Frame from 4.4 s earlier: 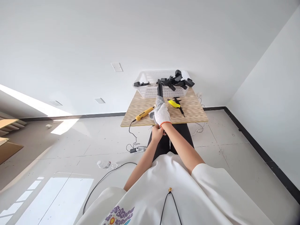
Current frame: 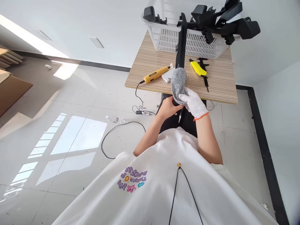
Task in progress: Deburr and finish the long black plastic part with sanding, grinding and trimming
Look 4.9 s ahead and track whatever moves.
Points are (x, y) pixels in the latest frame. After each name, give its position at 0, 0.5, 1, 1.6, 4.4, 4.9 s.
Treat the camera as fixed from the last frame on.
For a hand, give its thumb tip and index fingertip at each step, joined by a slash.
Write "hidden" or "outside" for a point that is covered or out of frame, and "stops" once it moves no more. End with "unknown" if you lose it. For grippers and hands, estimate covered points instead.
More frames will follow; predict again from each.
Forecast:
long black plastic part: (180, 61) (187, 67) (176, 66) (181, 59) (174, 85) (169, 44)
grey cloth: (178, 84) (179, 84) (181, 84) (178, 69) hidden (161, 34)
left hand: (184, 105)/(180, 103) (190, 114)/(183, 115) (186, 110)/(179, 112) (185, 110)/(179, 112) (171, 126)/(164, 127) (172, 115)/(163, 118)

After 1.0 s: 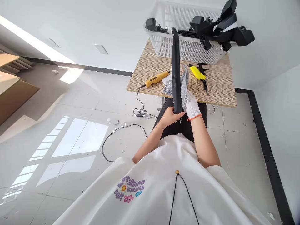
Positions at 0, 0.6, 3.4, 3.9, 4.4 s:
long black plastic part: (176, 70) (180, 63) (174, 88) (169, 50) (160, 55)
grey cloth: (180, 88) (178, 73) hidden (161, 41) (171, 54)
left hand: (185, 113)/(179, 115) (185, 112)/(179, 114) (171, 128)/(164, 129) (172, 118)/(163, 120) (170, 105)/(162, 108)
right hand: (180, 89)/(177, 87) (177, 80)/(182, 77) unknown

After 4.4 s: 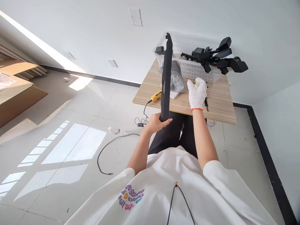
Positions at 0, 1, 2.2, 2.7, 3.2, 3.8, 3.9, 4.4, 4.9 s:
long black plastic part: (166, 77) (160, 64) (182, 70) (177, 74) (183, 57) (179, 63) (179, 63) (178, 65) (174, 61)
grey cloth: (176, 77) (172, 76) (179, 86) (184, 97) (188, 73) (178, 76) (177, 76) (174, 77) (177, 62)
left hand: (172, 120)/(165, 123) (171, 113)/(163, 116) (182, 118)/(173, 119) (182, 125)/(178, 122) (177, 83)/(178, 97) (178, 92)/(180, 101) (178, 93)/(180, 100) (179, 97)/(179, 102) (176, 93)/(178, 101)

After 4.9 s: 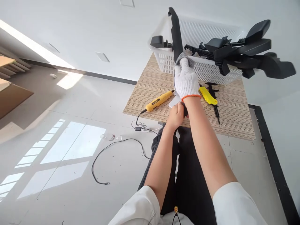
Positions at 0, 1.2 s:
grey cloth: (183, 61) (181, 92)
right hand: (177, 67)/(180, 63) (184, 92)/(182, 91)

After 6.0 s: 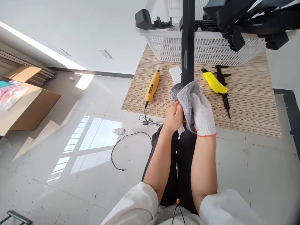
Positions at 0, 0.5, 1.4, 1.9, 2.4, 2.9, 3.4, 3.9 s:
long black plastic part: (188, 50) (187, 54) (193, 34) (195, 39) (183, 38) (186, 38) (187, 40) (192, 42)
left hand: (183, 103)/(181, 113) (182, 102)/(179, 113) (188, 102)/(186, 105) (196, 111)/(195, 99) (188, 110)/(193, 99) (185, 112)/(188, 103) stops

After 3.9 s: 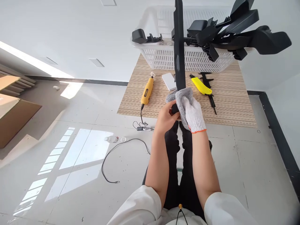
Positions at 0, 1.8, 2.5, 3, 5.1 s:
long black plastic part: (179, 54) (178, 44) (177, 48) (171, 38) (184, 61)
grey cloth: (182, 101) (176, 73) (183, 93) (179, 78) (176, 92)
left hand: (178, 114)/(181, 105) (183, 106)/(179, 106) (181, 107)/(179, 104) (178, 107)/(179, 106) (182, 115)/(178, 106)
right hand: (182, 97)/(180, 99) (174, 64)/(176, 70) (174, 91)/(184, 77) (173, 84)/(184, 66) (186, 86)/(178, 94)

